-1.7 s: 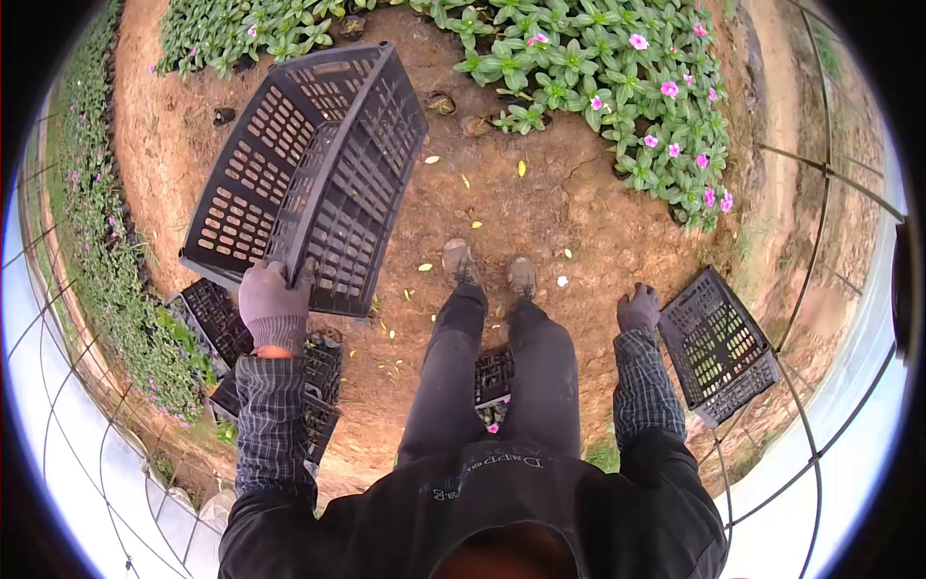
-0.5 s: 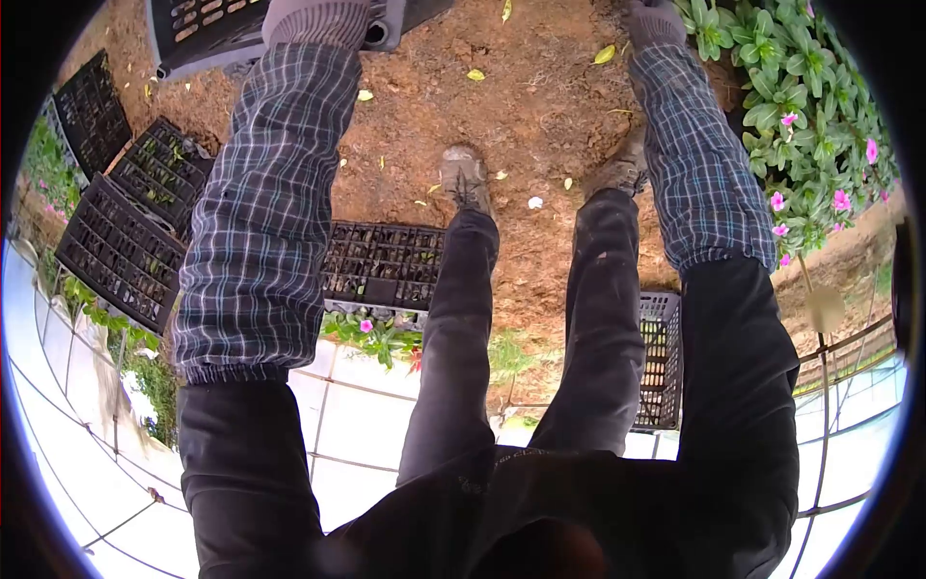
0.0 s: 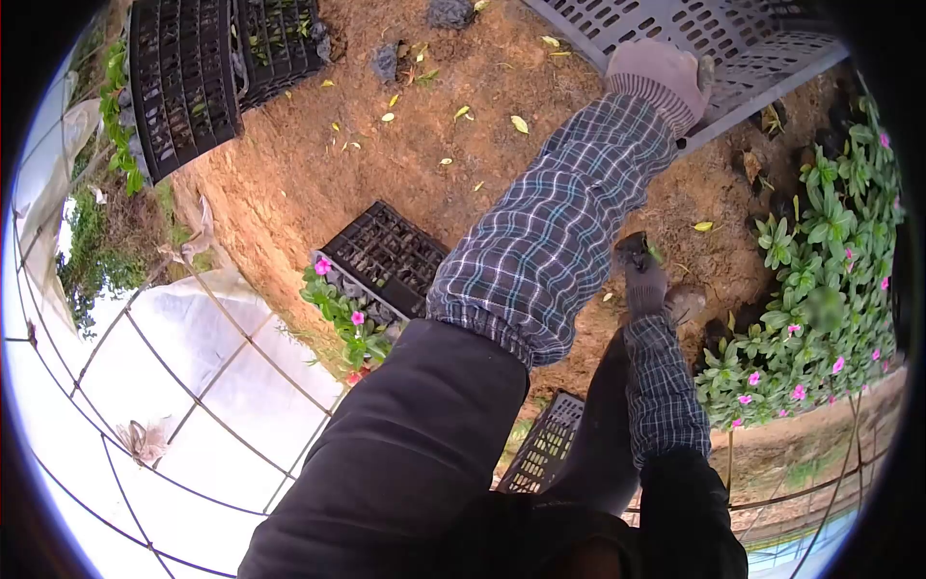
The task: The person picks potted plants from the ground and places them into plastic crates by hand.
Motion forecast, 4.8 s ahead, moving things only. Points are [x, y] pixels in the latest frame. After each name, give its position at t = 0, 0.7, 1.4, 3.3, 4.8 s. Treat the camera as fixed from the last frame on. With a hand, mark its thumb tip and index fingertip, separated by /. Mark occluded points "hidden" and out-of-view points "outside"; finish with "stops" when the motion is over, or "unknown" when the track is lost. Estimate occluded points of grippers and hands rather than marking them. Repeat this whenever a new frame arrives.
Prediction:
black perforated plastic crate: [702, 36] [560, 76] stops
small seedling in black bag: [635, 249] [615, 211] [468, 392] hidden hidden
left hand: [701, 74]/[674, 81] [552, 227]/[551, 219] [486, 376]/[491, 366] [277, 360]/[280, 358] [590, 87]/[551, 45]
right hand: [628, 259]/[637, 258] [615, 222]/[625, 213] [483, 368]/[477, 357] [467, 174]/[473, 163] [765, 279]/[776, 270]

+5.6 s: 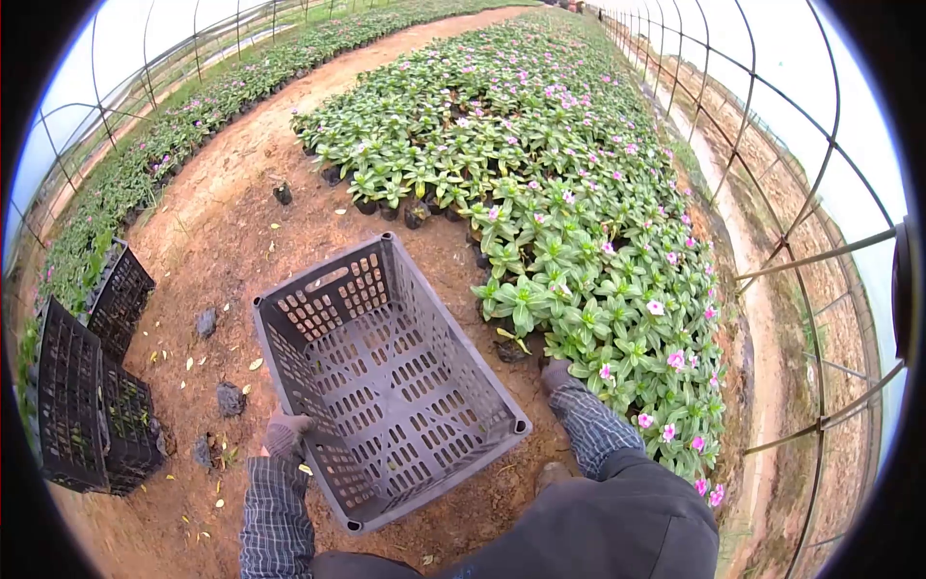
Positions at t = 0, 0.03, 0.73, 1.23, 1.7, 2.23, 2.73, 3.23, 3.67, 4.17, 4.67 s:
black perforated plastic crate: [385, 384] [388, 386] [428, 427] [416, 441] [413, 429] [403, 428] [408, 429] [442, 441] [431, 449] [410, 433] [410, 435]
pair of plants in black bags: hidden hidden [398, 325] [341, 390] stops
pair of plants in black bags: hidden hidden hidden hidden [515, 307] [494, 304] [530, 281] [377, 418] [367, 435] [370, 426] [370, 426]
left hand: [311, 423]/[307, 409] [314, 427]/[310, 409] [282, 350]/[257, 349] [284, 361]/[267, 352] [280, 362]/[258, 352] [280, 364]/[252, 356] [285, 360]/[265, 354] [286, 364]/[266, 360] [282, 360]/[266, 351] [274, 365]/[249, 355] [280, 364]/[251, 355]
right hand: [545, 363]/[553, 355] [549, 362]/[557, 354] [391, 327]/[394, 317] [328, 388]/[337, 381] [526, 319]/[527, 316] [497, 314]/[501, 313] [520, 289]/[528, 280] [363, 426]/[367, 416] [376, 424]/[374, 407] [556, 338]/[558, 324] [549, 321]/[549, 307]

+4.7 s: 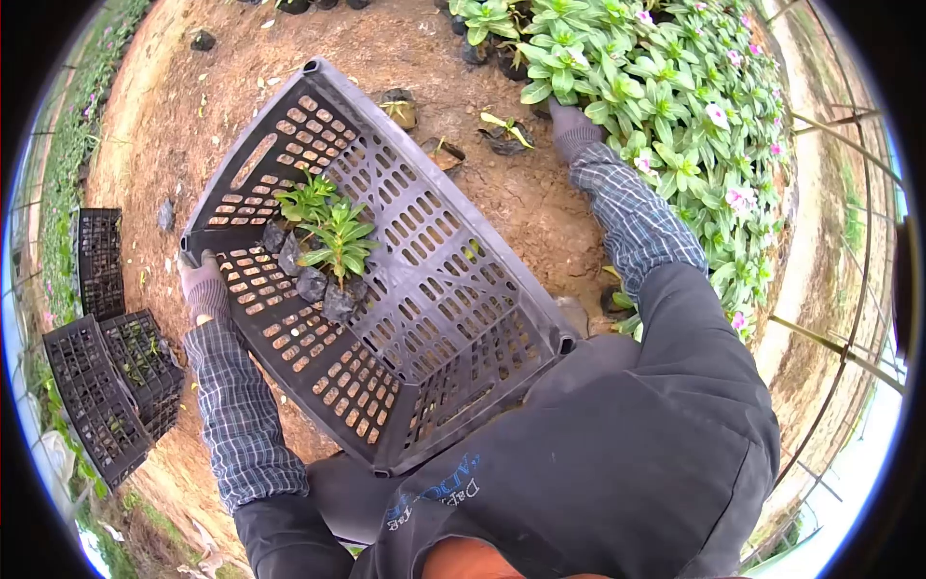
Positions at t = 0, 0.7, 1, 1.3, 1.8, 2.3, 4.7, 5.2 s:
black perforated plastic crate: [383, 268] [371, 295] [352, 292] [371, 272] [391, 263] [390, 265] hidden [352, 302]
pair of plants in black bags: [557, 84] [297, 207] [374, 358] [368, 315] [387, 311] [387, 311] hidden [399, 293]
pair of plants in black bags: hidden hidden hidden hidden hidden [648, 158] [421, 364] [421, 364]
left hand: [207, 247]/[181, 251] [205, 240]/[193, 243] [210, 256]/[190, 252] [205, 235]/[195, 235] [205, 239]/[186, 244] [206, 241]/[186, 244] unknown
right hand: [559, 102]/[558, 83] [287, 234]/[310, 228] [352, 357]/[365, 352] [362, 326]/[367, 314] [573, 154]/[576, 148] [600, 167]/[605, 158] unknown

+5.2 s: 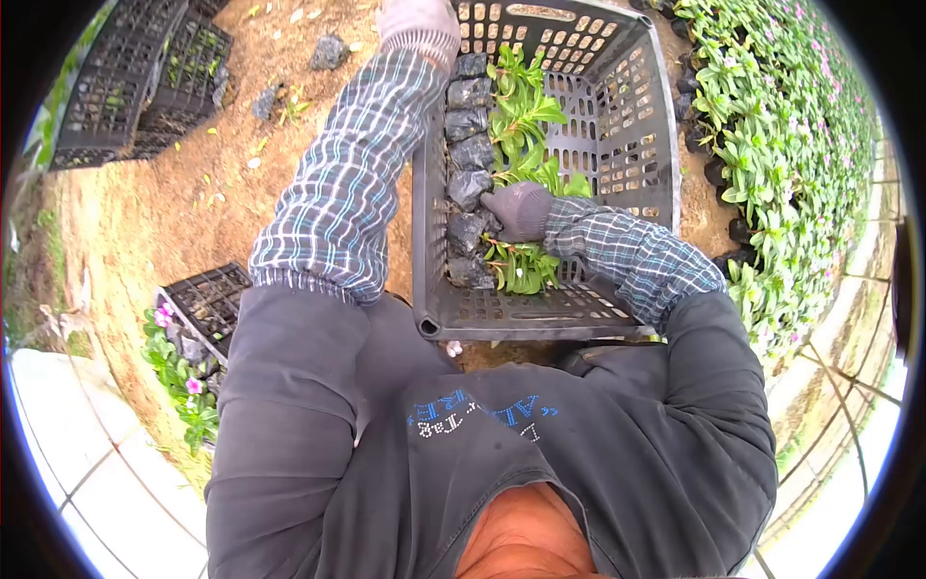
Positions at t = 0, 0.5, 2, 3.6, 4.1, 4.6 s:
pair of plants in black bags: [485, 203] [460, 200] [481, 190] [488, 183] [504, 179] [504, 179]
pair of plants in black bags: [492, 269] [492, 269] [503, 262] [505, 250] stops
left hand: [454, 9]/outside [464, 193]/[455, 186] [480, 262]/[473, 246] [478, 55]/[443, 57] [448, 28]/[435, 28] [479, 26]/[471, 29]
right hand: [507, 233]/[498, 204] [510, 199]/[505, 191] [511, 203]/[521, 184] [480, 216]/[486, 207] [507, 195]/[510, 193] [703, 348]/[699, 343]

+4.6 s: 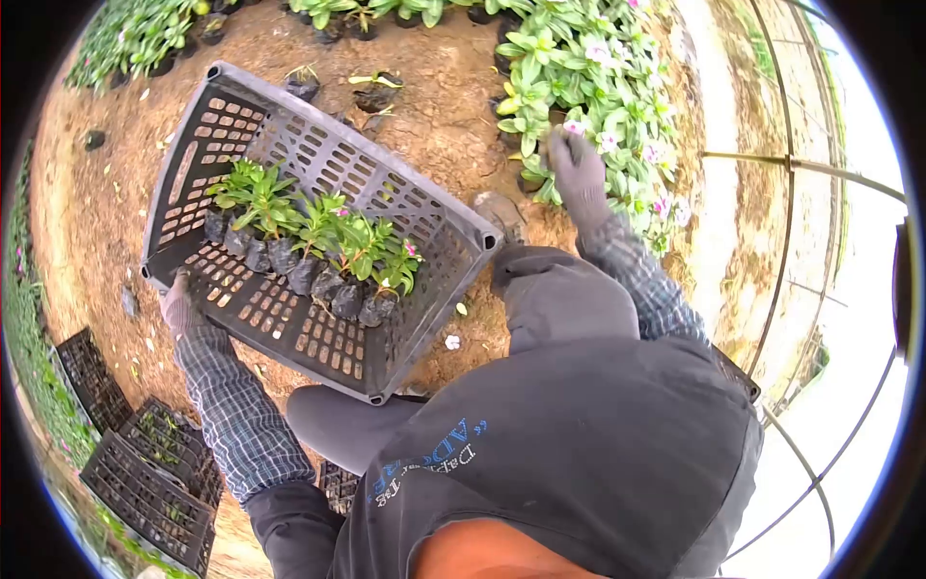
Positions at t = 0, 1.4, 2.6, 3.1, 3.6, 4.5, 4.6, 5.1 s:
black perforated plastic crate: [318, 232] [317, 236] [323, 212] [308, 224] [320, 215] [321, 214] [320, 218] [306, 229]
pair of plants in black bags: [543, 171] [562, 109] [402, 222] stops
pair of plants in black bags: hidden hidden [508, 129] [521, 124] [351, 66] [346, 190] stops
pair of plants in black bags: hidden hidden hidden hidden hidden [487, 120] [487, 120] [466, 108]
left hand: [181, 267]/[184, 266] [180, 265]/[179, 280] [193, 260]/[189, 261] [189, 269]/[177, 285] [189, 271]/[181, 279] [189, 267]/[183, 275] [191, 267]/[183, 277] [189, 276]/[181, 291]
right hand: [548, 145]/[545, 143] [541, 109]/[536, 101] [509, 150]/[511, 154] [520, 137]/[532, 134] [362, 64]/[355, 54] [457, 40]/[457, 53] [503, 109]/[505, 115] [490, 106]/[497, 103]

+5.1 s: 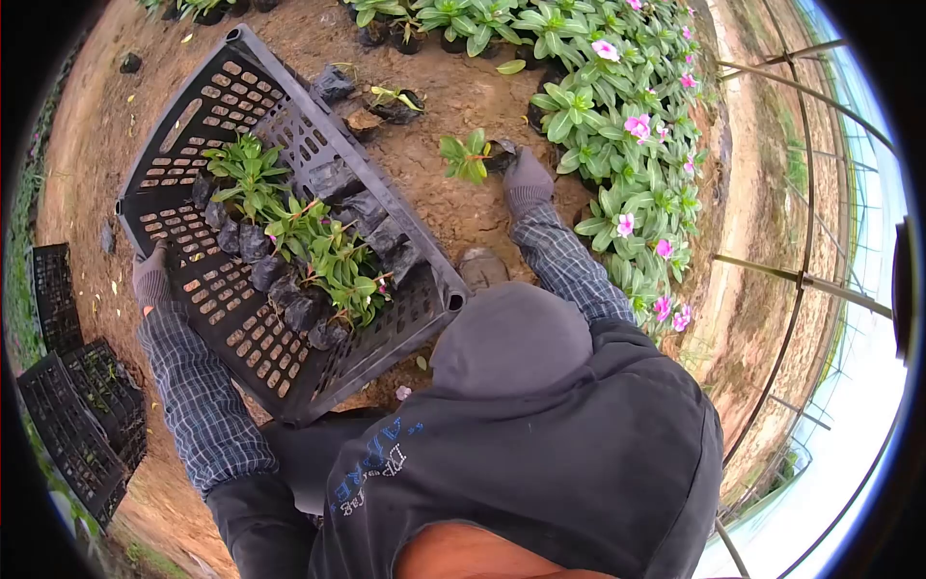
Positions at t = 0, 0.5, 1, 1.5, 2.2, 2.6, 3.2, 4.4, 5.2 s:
pair of plants in black bags: [486, 155] [548, 167] [531, 138] [196, 137] [301, 153] stops
leafy plant in black bag: hidden hidden hidden hidden [447, 18] [457, 24] outside [250, 143] [269, 123]
left hand: [161, 239]/[151, 251] [160, 236]/[149, 245] [162, 238]/[151, 245] [159, 239]/[151, 243] [163, 236]/[158, 240] [163, 243]/[156, 245] [163, 230]/[154, 240] [167, 223]/[165, 223] [165, 232]/[155, 234]
right hand: [512, 159]/[520, 158] [558, 162]/[564, 161] [543, 147]/[550, 148] [203, 120]/[208, 98] [342, 29]/[353, 27] [452, 37]/[476, 42] [428, 1]/[439, 6] [255, 134]/[253, 125] [531, 89]/[539, 85]

